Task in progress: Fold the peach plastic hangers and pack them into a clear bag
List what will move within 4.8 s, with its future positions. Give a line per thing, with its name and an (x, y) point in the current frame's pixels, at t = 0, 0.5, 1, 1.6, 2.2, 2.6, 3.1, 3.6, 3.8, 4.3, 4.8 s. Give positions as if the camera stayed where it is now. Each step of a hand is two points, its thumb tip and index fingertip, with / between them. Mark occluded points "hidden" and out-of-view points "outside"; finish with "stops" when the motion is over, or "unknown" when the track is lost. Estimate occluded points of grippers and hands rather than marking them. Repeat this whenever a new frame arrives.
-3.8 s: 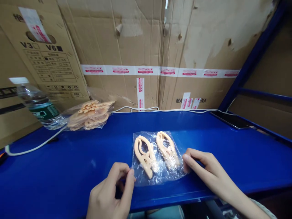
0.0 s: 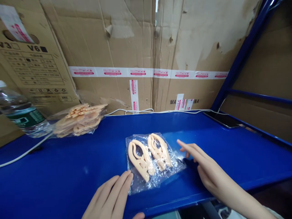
clear bag with two folded peach hangers: hidden (150, 161) (150, 160) (149, 153) (151, 149) (157, 157) (155, 153) (163, 155) (182, 146) (202, 124) (199, 118)
right hand: (200, 165)/(179, 143) (192, 166)/(172, 159) (188, 164)/(172, 159) (169, 131)/(157, 136) (161, 118)/(147, 120) (179, 150)/(168, 146) (182, 171)/(171, 153) (184, 183)/(178, 150) (200, 171)/(190, 142) (218, 135)/(206, 124) (205, 114)/(204, 111)

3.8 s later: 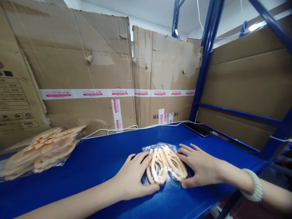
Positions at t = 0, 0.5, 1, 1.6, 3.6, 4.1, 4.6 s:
clear bag with two folded peach hangers: (164, 164) (181, 137) (180, 131) (181, 131) (177, 133) stops
clear packet of peach hangers: (51, 138) (51, 138) (51, 138) (51, 138) (53, 140) (52, 138) (64, 125)
left hand: (156, 189)/(155, 156) (184, 147)/(174, 133) (185, 138)/(175, 128) (179, 138)/(174, 129) (46, 132)/(45, 134) (52, 127)/(52, 129) (61, 112)/(64, 116)
right hand: (183, 189)/(173, 157) (196, 146)/(186, 136) (184, 126)/(183, 124) (183, 128)/(181, 125) unknown

